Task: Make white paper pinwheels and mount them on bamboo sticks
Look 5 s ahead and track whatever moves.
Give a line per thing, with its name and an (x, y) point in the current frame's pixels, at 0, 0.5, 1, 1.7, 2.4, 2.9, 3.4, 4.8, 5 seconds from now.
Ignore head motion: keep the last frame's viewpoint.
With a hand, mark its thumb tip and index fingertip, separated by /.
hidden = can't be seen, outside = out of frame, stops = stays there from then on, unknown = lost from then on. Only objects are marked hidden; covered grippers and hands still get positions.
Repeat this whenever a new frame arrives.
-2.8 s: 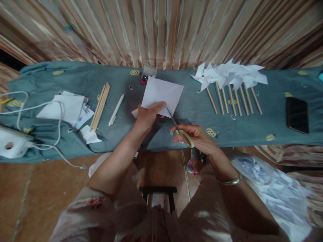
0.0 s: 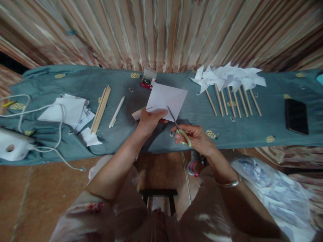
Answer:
white paper square: (166, 101) (166, 103) (167, 103) (167, 102) (153, 95) (177, 113) (183, 121) (193, 107) (183, 108)
green-handled scissors: (178, 127) (178, 127) (178, 127) (177, 127) (177, 130) (206, 108) (203, 108) (217, 102) (206, 103)
left hand: (169, 111)/(165, 110) (169, 111)/(166, 109) (171, 111)/(166, 109) (170, 111)/(165, 111) (158, 102)/(153, 100) (173, 118)/(172, 117) (178, 127)/(176, 128) (187, 119)/(182, 122) (179, 109)/(178, 114)
right hand: (174, 137)/(171, 133) (173, 136)/(172, 133) (173, 136)/(172, 133) (172, 137)/(172, 133) (173, 141)/(173, 136) (195, 112)/(194, 111) (185, 114)/(193, 113) (198, 103)/(204, 105) (190, 102)/(194, 104)

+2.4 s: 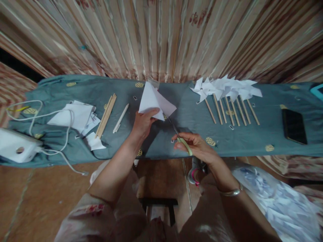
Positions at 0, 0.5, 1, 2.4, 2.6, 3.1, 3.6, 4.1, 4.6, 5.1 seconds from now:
white paper square: (156, 104) (179, 120) (184, 128) (193, 116) (184, 116) (163, 101) (161, 99) (165, 101) stops
green-handled scissors: (178, 136) (206, 117) (202, 117) (215, 112) (206, 111) (186, 122) (180, 135) stops
left hand: (161, 110)/(156, 108) (175, 125)/(173, 124) (179, 133)/(177, 135) (187, 126)/(183, 129) (180, 117)/(179, 121) (155, 103)/(160, 104) (154, 100)/(159, 104) (158, 102)/(166, 105) stops
right hand: (174, 147)/(174, 142) (195, 120)/(194, 119) (186, 122)/(193, 121) (198, 112)/(203, 113) (191, 111)/(194, 113) (183, 121)/(177, 123) (178, 139)/(172, 139) (175, 140)/(171, 141) (175, 141)/(171, 141) (172, 143)/(171, 140)

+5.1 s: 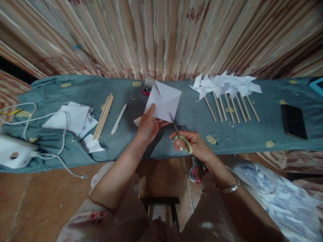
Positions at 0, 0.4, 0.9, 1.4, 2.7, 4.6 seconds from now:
white paper square: (163, 101) (163, 102) (164, 102) (169, 105) (168, 105) (181, 127)
green-handled scissors: (178, 135) (178, 135) (178, 135) (179, 134) (179, 132) (199, 114)
left hand: (156, 101)/(163, 104) (155, 103)/(163, 103) (156, 104)/(164, 104) (159, 107)/(167, 107) (160, 105)/(167, 107) (182, 127)/(179, 127)
right hand: (173, 143)/(171, 140) (172, 143)/(171, 140) (172, 141)/(172, 140) (172, 140)/(171, 138) (171, 140)/(172, 137) (184, 122)/(191, 116)

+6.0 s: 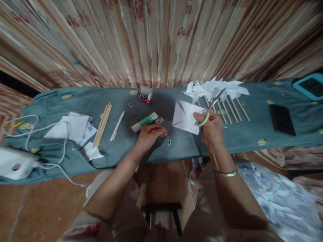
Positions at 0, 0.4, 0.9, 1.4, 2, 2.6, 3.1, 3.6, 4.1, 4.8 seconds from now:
white paper square: (188, 117) (173, 120) (152, 112) (154, 113) (154, 113) (154, 113) (153, 113) (155, 114) stops
green-handled scissors: (208, 110) (191, 113) (178, 125) (170, 140) (169, 140) stops
left hand: (168, 129)/(167, 131) (174, 126)/(173, 125) (147, 113)/(147, 109) (148, 114)/(153, 112) (148, 114)/(152, 110) (147, 116)/(151, 110) (147, 115)/(151, 110) (148, 116)/(153, 111) (150, 116)/(155, 114) (150, 116)/(155, 113)
right hand: (192, 115)/(199, 113) (177, 116)/(183, 117) (172, 127)/(169, 127) (165, 147)/(164, 146) (164, 149)/(164, 147) (163, 150)/(164, 146) (163, 150)/(164, 146) (163, 149)/(164, 147) (162, 148)/(165, 146) (161, 147)/(165, 145)

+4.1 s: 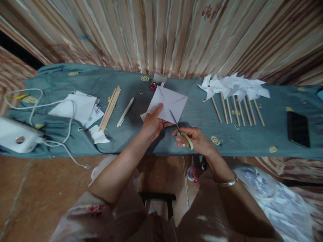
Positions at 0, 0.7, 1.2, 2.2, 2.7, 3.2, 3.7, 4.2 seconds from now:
white paper square: (168, 105) (167, 105) (166, 105) (172, 117) (172, 121) (171, 124) stops
green-handled scissors: (180, 132) (180, 131) (179, 130) (203, 126) (199, 121) (196, 118) (204, 123) (204, 123)
left hand: (162, 105)/(168, 103) (163, 105)/(168, 102) (161, 105)/(167, 101) (169, 115)/(173, 113) (173, 126)/(180, 128) (176, 142)/(176, 145) (139, 118)/(141, 117) (143, 115)/(145, 112)
right hand: (173, 141)/(174, 138) (172, 138)/(174, 138) (171, 139)/(174, 138) (201, 133)/(203, 126) (201, 127)/(204, 118) (196, 122)/(194, 116) (184, 122)/(181, 119) (182, 120)/(178, 118)

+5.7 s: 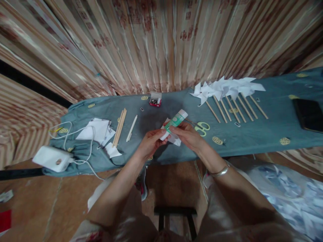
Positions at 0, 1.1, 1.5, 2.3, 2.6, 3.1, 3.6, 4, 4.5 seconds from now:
green and white glue stick: (175, 123) (193, 120) (182, 122) (181, 120) (179, 121) (179, 124) (182, 125) (184, 122) (181, 121)
white glue stick cap: (164, 135) (150, 128) stops
left hand: (169, 131)/(170, 135) (178, 148)/(179, 136) (178, 149)/(178, 137) (177, 150)/(178, 137) (177, 150)/(178, 138) stops
right hand: (171, 127)/(167, 126) (184, 119)/(187, 119) (173, 125)/(178, 120) (171, 128)/(178, 128) (170, 129)/(176, 130) (169, 132)/(176, 132) (172, 132)/(177, 130) (173, 130)/(178, 129) (172, 130)/(176, 129)

